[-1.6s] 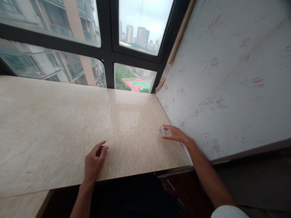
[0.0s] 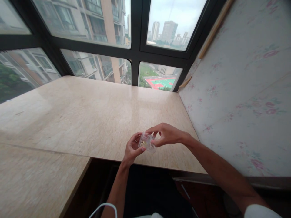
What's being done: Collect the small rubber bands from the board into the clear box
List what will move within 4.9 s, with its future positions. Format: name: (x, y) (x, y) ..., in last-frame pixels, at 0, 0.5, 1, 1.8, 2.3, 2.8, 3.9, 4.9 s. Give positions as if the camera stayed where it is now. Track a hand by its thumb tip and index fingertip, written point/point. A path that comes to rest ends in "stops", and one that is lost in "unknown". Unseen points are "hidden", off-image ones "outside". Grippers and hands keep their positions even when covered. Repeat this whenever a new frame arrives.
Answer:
clear plastic box: (145, 144) (146, 141) (145, 138) (102, 129) (95, 126) (73, 126) (180, 134) (180, 132)
clear lid with white label: (148, 139) (159, 126) (187, 138) (184, 143) (184, 143) (184, 142) (199, 137) (187, 132)
bunch of small colored rubber bands: (144, 144) (146, 142) (145, 138) (102, 130) (101, 126) (96, 126) stops
left hand: (145, 148)/(142, 133) (145, 150)/(141, 132) (145, 145)/(142, 132) (97, 126)/(95, 123) (103, 126)/(94, 120) (90, 122)/(71, 116) (181, 139)/(177, 127) (178, 138)/(176, 124)
right hand: (153, 143)/(146, 138) (160, 125)/(155, 121) (185, 140)/(188, 129) (184, 148)/(188, 137) unknown

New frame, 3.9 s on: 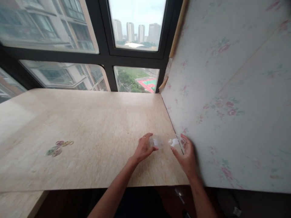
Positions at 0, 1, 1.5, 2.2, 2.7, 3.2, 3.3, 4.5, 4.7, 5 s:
clear plastic box: (156, 142) (158, 140) (157, 140) (158, 140) (160, 141) (160, 140) (160, 140) (164, 144) stops
clear lid with white label: (176, 144) (165, 139) (161, 139) (164, 139) (164, 127) stops
left hand: (157, 148)/(154, 134) (156, 146)/(153, 131) (158, 145)/(153, 131) (158, 145)/(155, 132) (157, 146)/(155, 132) (158, 146)/(155, 132) (158, 146)/(155, 132) (158, 148)/(159, 137) (154, 148)/(155, 138) (122, 147)/(123, 140)
right hand: (174, 146)/(182, 136) (162, 143)/(158, 132) (159, 144)/(154, 136) (159, 143)/(157, 132) (160, 129)/(159, 122) (162, 130)/(161, 123) (164, 134)/(163, 128) (169, 148)/(171, 138) (171, 153)/(173, 144) (166, 165)/(168, 159)

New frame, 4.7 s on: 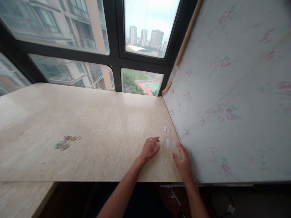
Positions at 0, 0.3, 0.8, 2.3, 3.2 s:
left hand: (159, 147)/(160, 138) (129, 144)/(130, 138) (64, 148)/(57, 143) (63, 137)/(66, 141) (81, 133)/(79, 136)
right hand: (175, 152)/(176, 144) (170, 163)/(171, 157) (167, 163)/(169, 158) stops

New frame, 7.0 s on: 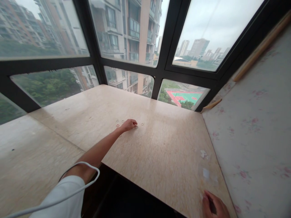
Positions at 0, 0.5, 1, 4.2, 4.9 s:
left hand: (136, 126)/(137, 125) (122, 133)/(120, 128) (125, 128)/(127, 128) (117, 125)/(118, 123) (130, 133)/(131, 131)

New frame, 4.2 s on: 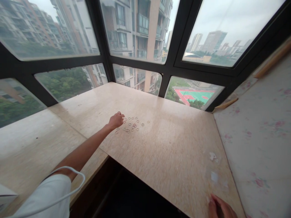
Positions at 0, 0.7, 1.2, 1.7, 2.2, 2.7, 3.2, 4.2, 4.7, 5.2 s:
left hand: (124, 121)/(125, 120) (136, 129)/(137, 128) (137, 135)/(140, 133) (146, 128)/(145, 127) (146, 124)/(145, 124) (143, 114)/(143, 114) (147, 123)/(146, 123) (120, 128)/(120, 127) (141, 135)/(141, 133) (153, 131)/(154, 131)

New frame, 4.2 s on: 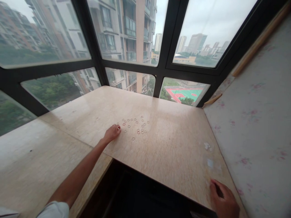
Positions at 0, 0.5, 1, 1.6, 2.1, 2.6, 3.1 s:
left hand: (120, 130)/(120, 130) (142, 135)/(142, 133) (153, 130)/(153, 130) (137, 125)/(138, 124) (132, 126)/(132, 128) (174, 168)/(175, 169) (175, 162)/(174, 164)

